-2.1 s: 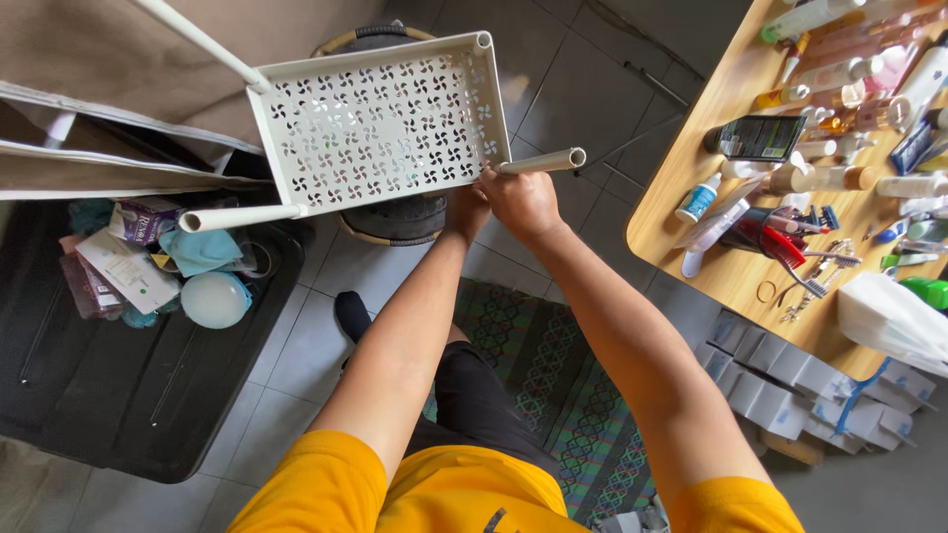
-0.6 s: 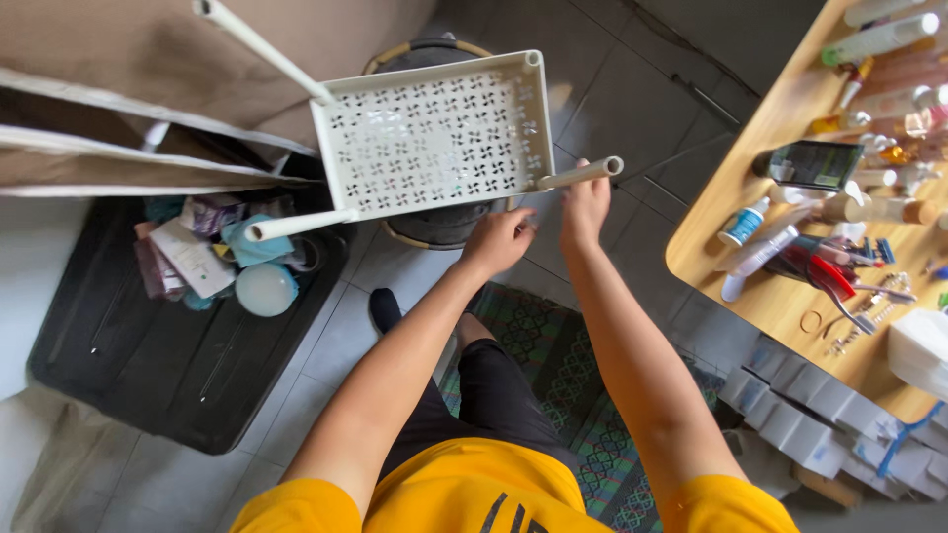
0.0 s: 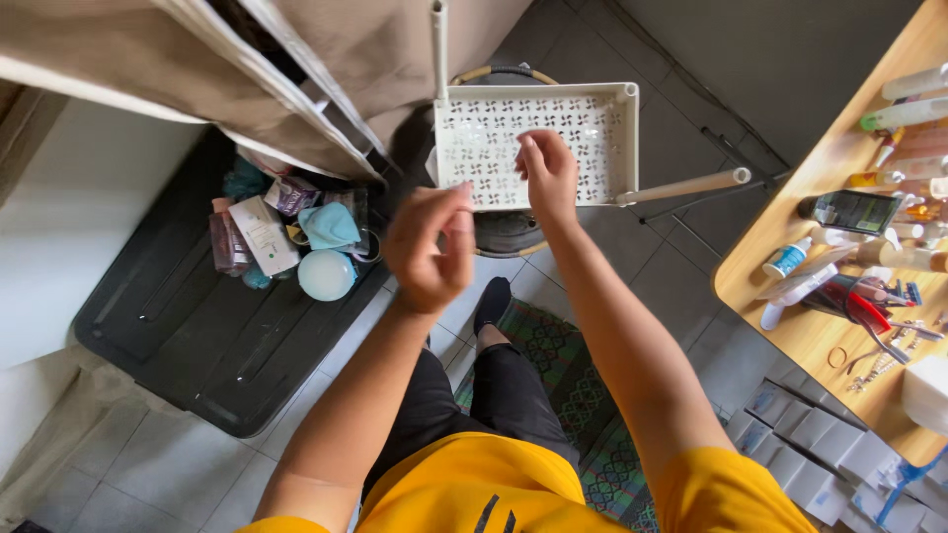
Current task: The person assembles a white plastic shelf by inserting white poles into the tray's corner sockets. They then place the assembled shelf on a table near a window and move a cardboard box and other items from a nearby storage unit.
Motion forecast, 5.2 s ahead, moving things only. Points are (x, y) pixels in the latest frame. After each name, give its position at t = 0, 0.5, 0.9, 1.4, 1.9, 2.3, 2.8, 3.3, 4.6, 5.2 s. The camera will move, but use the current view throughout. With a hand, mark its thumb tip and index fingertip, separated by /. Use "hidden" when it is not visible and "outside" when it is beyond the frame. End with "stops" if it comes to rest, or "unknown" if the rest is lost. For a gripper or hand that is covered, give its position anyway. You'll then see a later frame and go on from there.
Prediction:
white perforated shelf tray with poles: (533, 148) (544, 161) (549, 178) (554, 181) (553, 179) (550, 168) (538, 140) (512, 142) (524, 142) (522, 153)
left hand: (456, 209)/(463, 190) (436, 134)/(438, 105) (462, 141)/(465, 129) (469, 147)/(469, 141) (469, 147)/(471, 137) (455, 144)/(455, 122) (440, 125)/(439, 100) (389, 189)/(390, 182) (613, 135)/(598, 125) (609, 128)/(594, 118)
right hand: (526, 142)/(521, 142) (476, 118)/(463, 107) (464, 131)/(468, 128) (467, 137)/(466, 131) (446, 135)/(461, 128) (464, 109)/(467, 107) (452, 105)/(456, 63) (552, 196)/(552, 194) (621, 96)/(618, 74) (623, 103)/(618, 85)

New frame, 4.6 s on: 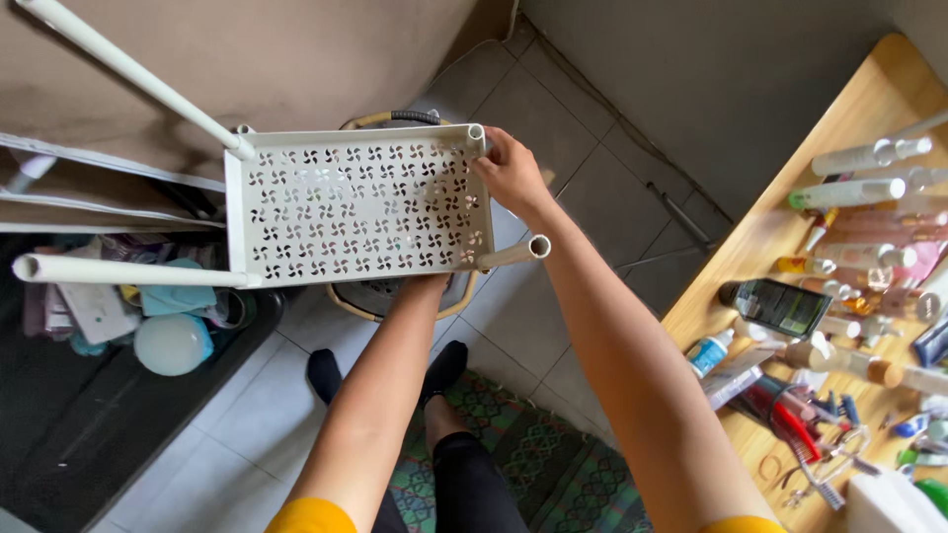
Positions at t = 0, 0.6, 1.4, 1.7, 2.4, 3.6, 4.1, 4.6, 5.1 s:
white perforated shelf tray with poles: (363, 206) (362, 219) (367, 209) (368, 214) (375, 216) (391, 210) (406, 196) (414, 195) (438, 196)
left hand: (473, 204)/(459, 190) (468, 196)/(453, 182) (464, 193)/(451, 181) (462, 197)/(450, 185) (461, 203)/(451, 190) (479, 262)/(475, 253) (507, 262)/(506, 250) (521, 259)/(521, 249) (525, 265)/(524, 248)
right hand: (475, 161)/(476, 135) (479, 170)/(475, 147) (490, 167)/(485, 143) (486, 179)/(476, 144) (487, 172)/(476, 140) (505, 159)/(491, 132) (529, 147)/(514, 124) (536, 143)/(522, 116) (552, 162)/(539, 138)

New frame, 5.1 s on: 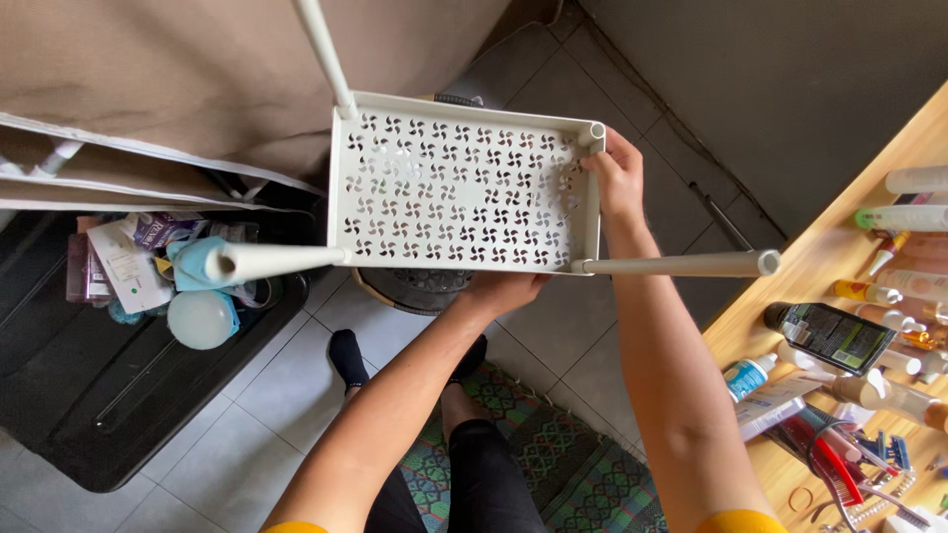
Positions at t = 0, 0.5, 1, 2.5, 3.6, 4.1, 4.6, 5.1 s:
white perforated shelf tray with poles: (464, 190) (465, 197) (438, 182) (442, 181) (424, 179) (421, 180) (422, 181) (420, 189)
left hand: (552, 267)/(552, 249) (530, 297)/(526, 262) (543, 174)/(554, 142) (537, 155)/(545, 152) (552, 128)/(544, 137) (553, 130)/(544, 139) (550, 131)/(544, 140) (541, 140)/(536, 148)
right hand: (588, 159)/(575, 134) (581, 166)/(576, 135) (561, 155)/(565, 123) (562, 138)/(558, 117) (515, 173)/(516, 169) (516, 167)/(518, 159) (519, 156)/(521, 154) (510, 158)/(519, 146)

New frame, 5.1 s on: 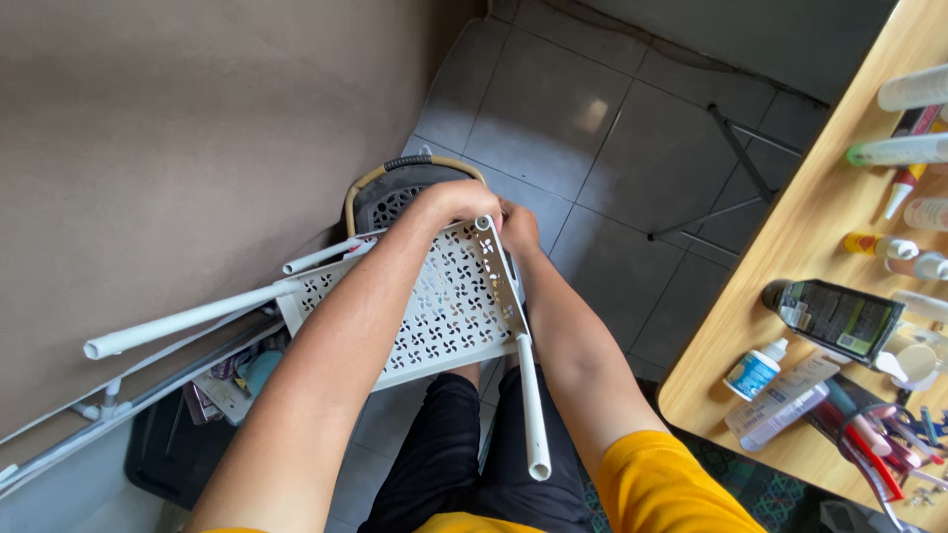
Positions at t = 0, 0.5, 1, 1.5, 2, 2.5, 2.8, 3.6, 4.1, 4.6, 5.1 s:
white perforated shelf tray with poles: (415, 303) (409, 310) (413, 301) (414, 302) (412, 304) (405, 308) (404, 310) (420, 313) (426, 318) (467, 324) (480, 309)
left hand: (494, 227)/(493, 234) (489, 234)/(490, 237) (505, 216)/(498, 234) (496, 226)/(494, 233) (497, 226)/(495, 234) (494, 225)/(490, 229) (490, 227)/(491, 234) (506, 199)/(500, 215) (498, 211)/(480, 225) (479, 202)/(476, 213) (471, 185)/(484, 188)
right hand: (487, 216)/(493, 195) (487, 216)/(495, 195) (491, 215)/(494, 196) (497, 204)/(495, 193) (496, 198)/(495, 200) (489, 213)/(495, 194) (487, 217)/(495, 193) (527, 212)/(516, 211) (503, 247)/(499, 228) (498, 240)/(488, 215) (631, 228)/(627, 201)

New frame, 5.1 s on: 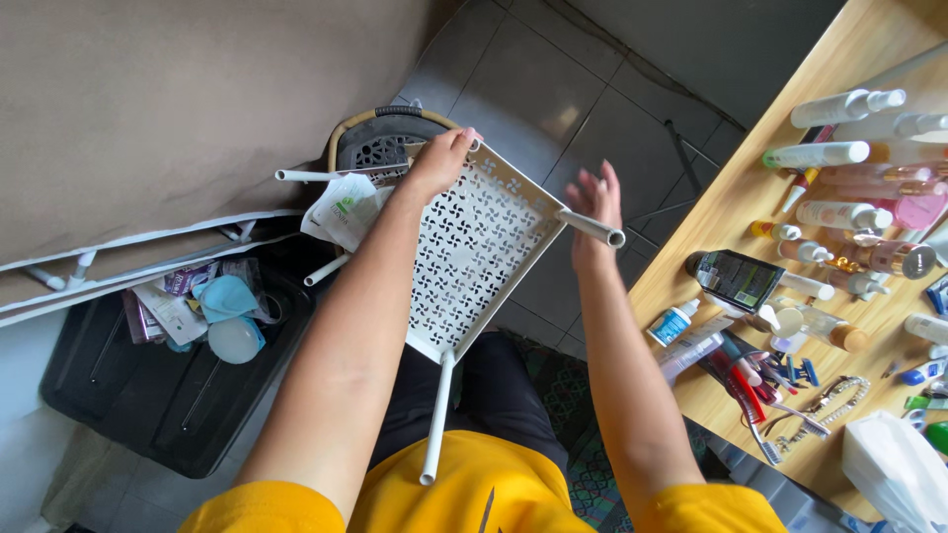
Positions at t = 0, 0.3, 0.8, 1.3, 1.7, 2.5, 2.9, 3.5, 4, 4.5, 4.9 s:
white perforated shelf tray with poles: (462, 252) (478, 244) (528, 233) (574, 214) (571, 203) (584, 161) (586, 134) (581, 125) (587, 139) (600, 96) (565, 167)
left hand: (469, 130)/(478, 139) (465, 125)/(477, 135) (466, 131)/(479, 144) (495, 160)/(497, 146) (492, 153)/(494, 143) (473, 163)/(479, 141) (470, 164)/(480, 154) (468, 163)/(477, 146) (471, 159)/(480, 146) (471, 160)/(475, 143) (414, 151)/(420, 129)
right hand: (605, 182)/(601, 163) (529, 250)/(570, 202) (579, 201)/(593, 142) (629, 158)/(626, 113) (581, 179)/(585, 176) (498, 190)/(506, 183) (504, 179)/(503, 171) (499, 175)/(506, 178) (499, 179)/(511, 184) (520, 138)/(526, 138) (477, 204)/(474, 188)

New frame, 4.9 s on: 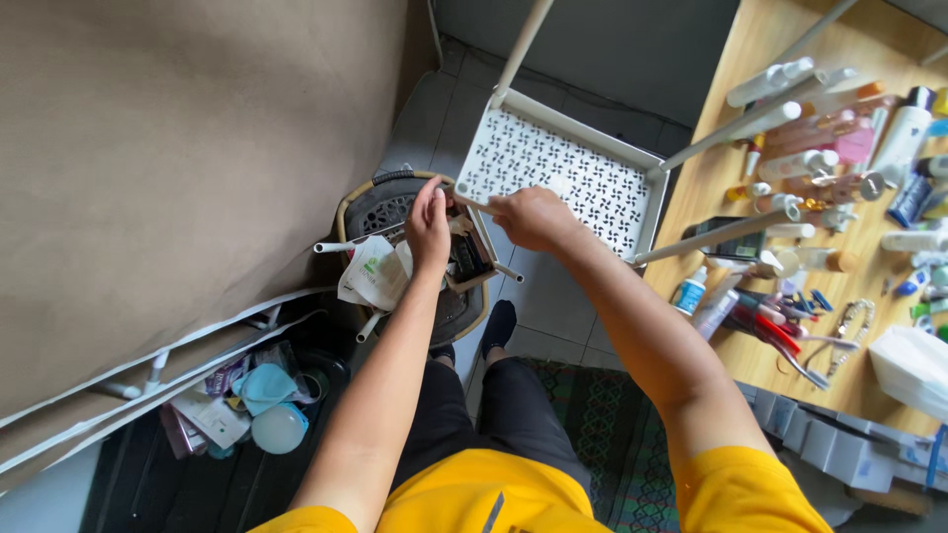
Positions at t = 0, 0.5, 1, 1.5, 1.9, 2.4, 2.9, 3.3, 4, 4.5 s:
white perforated shelf tray with poles: (563, 178) (566, 258) (692, 340) (930, 379) outside outside outside outside outside outside
left hand: (440, 190)/(440, 175) (447, 252)/(457, 228) (538, 298)/(549, 267) (789, 374)/(782, 333) (886, 358)/(868, 316) (896, 196)/(882, 171) (885, 66)/(859, 46) outside outside outside
right hand: (498, 222)/(492, 211) (491, 311)/(488, 298) (603, 401)/(604, 388) outside outside outside outside outside outside outside

